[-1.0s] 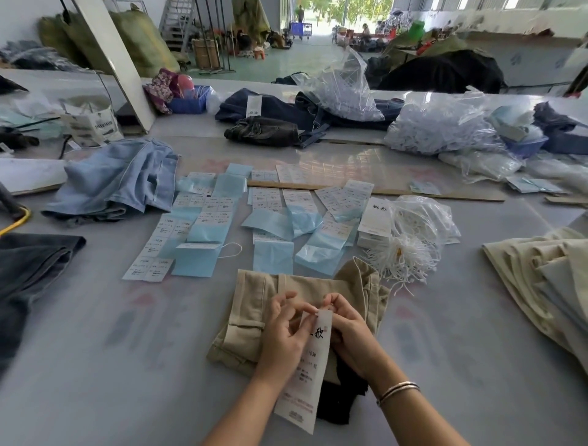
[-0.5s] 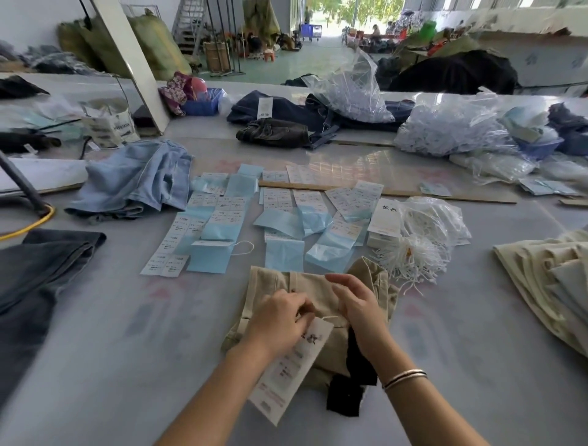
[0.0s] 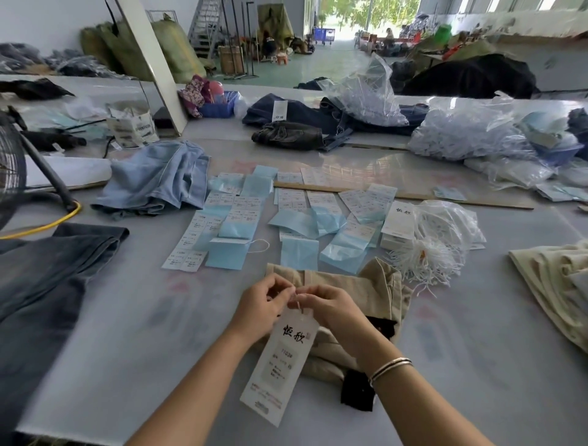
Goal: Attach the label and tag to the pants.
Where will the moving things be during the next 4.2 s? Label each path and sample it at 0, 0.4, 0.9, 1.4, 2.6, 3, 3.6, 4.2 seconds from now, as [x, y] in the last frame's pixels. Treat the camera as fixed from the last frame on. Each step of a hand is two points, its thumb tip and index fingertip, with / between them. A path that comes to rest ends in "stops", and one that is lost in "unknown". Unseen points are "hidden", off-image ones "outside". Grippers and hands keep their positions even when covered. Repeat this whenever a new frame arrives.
white paper hang tag with string: [279, 365] [276, 377] [261, 365] [259, 368] [263, 375] [264, 382] stops
left hand: [292, 288]/[292, 294] [281, 314]/[278, 311] [277, 295]/[283, 299] [283, 297]/[286, 299] [304, 315]/[306, 299] [302, 316]/[305, 299] [304, 320]/[306, 302] [304, 318]/[302, 305]
right hand: [294, 296]/[292, 299] [282, 313]/[282, 311] [283, 298]/[291, 298] [282, 304]/[283, 288] [309, 313]/[310, 311] [310, 322]/[304, 319] stops

